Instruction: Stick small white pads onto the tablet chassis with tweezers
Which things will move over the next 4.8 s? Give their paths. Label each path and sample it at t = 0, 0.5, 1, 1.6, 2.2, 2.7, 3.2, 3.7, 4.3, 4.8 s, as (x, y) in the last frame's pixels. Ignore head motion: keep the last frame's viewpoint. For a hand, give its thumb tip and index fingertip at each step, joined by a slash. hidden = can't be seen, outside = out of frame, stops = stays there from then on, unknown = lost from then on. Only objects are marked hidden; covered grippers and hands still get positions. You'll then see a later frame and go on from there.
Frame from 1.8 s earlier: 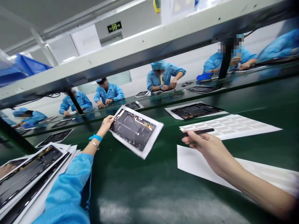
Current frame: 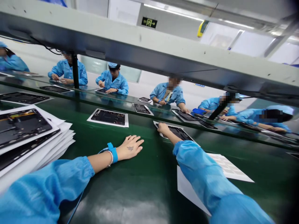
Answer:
black tweezers: (166, 129) (200, 153) outside (280, 218) (270, 211) (268, 211) (213, 182) (173, 161) stops
black tablet chassis on white sheet: (177, 133) (162, 157) (160, 182) (157, 223) stops
small white adhesive pad: hidden hidden hidden hidden hidden (249, 216) (196, 189) (158, 169) stops
left hand: (141, 146)/(144, 140) (151, 167)/(154, 171) unknown
right hand: (154, 129)/(155, 126) (190, 156)/(182, 147) outside (267, 210)/(254, 213) (253, 200)/(251, 211) (256, 203)/(254, 215) unknown

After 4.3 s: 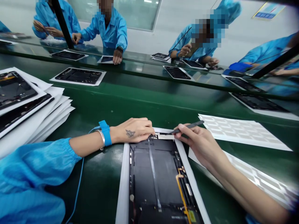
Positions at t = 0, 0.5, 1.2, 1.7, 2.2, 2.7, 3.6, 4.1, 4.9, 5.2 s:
black tweezers: (186, 128) (185, 127) (185, 127) (185, 128) (181, 133) (180, 137) (199, 132) (199, 132) (198, 132) (195, 132)
right hand: (178, 124)/(179, 134) (177, 124)/(178, 133) (176, 124)/(178, 134) (175, 125)/(176, 132) (171, 131)/(168, 138) (168, 135)/(164, 136) (188, 129)/(185, 134) (188, 129)/(183, 133) (186, 129)/(182, 133) (184, 129)/(180, 134)

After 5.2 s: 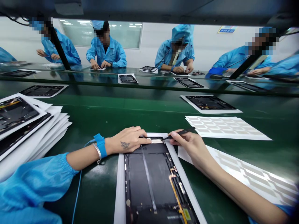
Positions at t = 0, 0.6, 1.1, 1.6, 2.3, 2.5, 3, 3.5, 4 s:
black tweezers: (180, 133) (167, 137) (167, 137) (181, 137) (205, 129) (180, 142) (173, 142) (160, 143) (208, 129)
black tablet chassis on white sheet: (154, 182) (154, 182) (154, 182) (154, 182) (154, 182) (154, 182) (154, 182) (154, 182) (143, 139)
small white adhesive pad: (156, 141) (156, 141) (156, 141) (156, 141) (156, 141) (156, 141) (156, 141) (146, 119) (137, 99)
left hand: (141, 141)/(151, 142) (141, 142)/(148, 142) (141, 142)/(148, 142) (141, 142)/(148, 142) (161, 139)/(157, 137) (156, 137)/(158, 136) (147, 137)/(152, 134) (148, 137)/(151, 133) (126, 101)/(124, 104)
right hand: (170, 132)/(169, 137) (159, 137)/(158, 142) (159, 137)/(158, 142) (170, 136)/(170, 142) (189, 126)/(181, 124) (174, 139)/(165, 139) (170, 141)/(164, 143) (160, 142)/(152, 142) (203, 125)/(193, 127)

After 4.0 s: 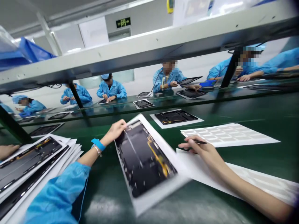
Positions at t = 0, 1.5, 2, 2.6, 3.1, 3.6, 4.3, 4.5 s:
black tweezers: (195, 141) (228, 121) (260, 151) (267, 162) (261, 161) (260, 161) (250, 151) (184, 147)
black tablet chassis on white sheet: (144, 159) hidden (110, 122) stops
black tablet chassis on white sheet: (176, 117) (153, 121) (154, 202) (156, 205) stops
small white adhesive pad: hidden hidden hidden hidden hidden (250, 174) (222, 160) (167, 162)
left hand: (126, 127)/(125, 130) (147, 126)/(147, 128) outside (229, 190)/(246, 185) (231, 191)/(248, 187) (231, 190)/(249, 187) (167, 155)/(172, 152) (141, 155)/(143, 156)
right hand: (187, 138)/(186, 142) (219, 116)/(210, 122) (245, 148)/(239, 150) (252, 158)/(253, 165) (246, 157)/(252, 166) (243, 155)/(250, 167) (235, 146)/(238, 154) (178, 146)/(181, 152)

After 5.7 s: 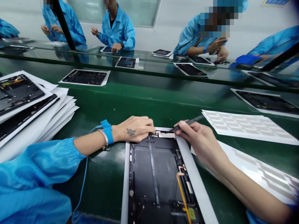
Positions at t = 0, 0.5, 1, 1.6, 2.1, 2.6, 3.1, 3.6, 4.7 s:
black tweezers: (186, 124) (185, 123) (185, 123) (187, 123) (178, 131) (177, 135) (196, 128) (197, 129) (199, 126)
left hand: (148, 130)/(151, 134) (147, 130)/(151, 134) (148, 130)/(151, 134) (147, 130)/(155, 133) (146, 130)/(154, 133) (148, 131)/(153, 134) (151, 134)/(159, 136) (150, 134)/(160, 137) (156, 133)/(172, 137)
right hand: (179, 121)/(177, 129) (178, 121)/(177, 129) (177, 122)/(176, 129) (177, 122)/(176, 128) (169, 131)/(165, 132) (169, 134)/(164, 134) (189, 126)/(185, 131) (189, 126)/(185, 130) (191, 125)/(180, 124)

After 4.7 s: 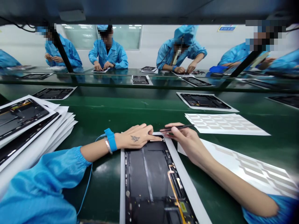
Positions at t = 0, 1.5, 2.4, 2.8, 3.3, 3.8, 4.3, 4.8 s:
black tweezers: (178, 128) (184, 128) (165, 146) (172, 142) (198, 128) (207, 144) (197, 148) (176, 144)
black tablet chassis on white sheet: (153, 178) (153, 178) (153, 178) (153, 178) (159, 171) (129, 90) (134, 88) (134, 88)
black tablet chassis on white sheet: (205, 101) (205, 101) (205, 101) (205, 101) (205, 101) (205, 101) (205, 101) (231, 87)
left hand: (147, 138)/(161, 140) (145, 134)/(150, 138) (142, 131)/(147, 136) (142, 134)/(153, 138) (144, 131)/(140, 135) (109, 86)/(106, 84) (148, 99)/(153, 100) (152, 96)/(154, 99)
right hand: (171, 127)/(165, 127) (177, 127)/(173, 130) (164, 144)/(153, 141) (166, 139)/(159, 139) (189, 123)/(182, 124) (196, 135)/(186, 133) (184, 140)/(179, 139) (171, 139)/(163, 132)

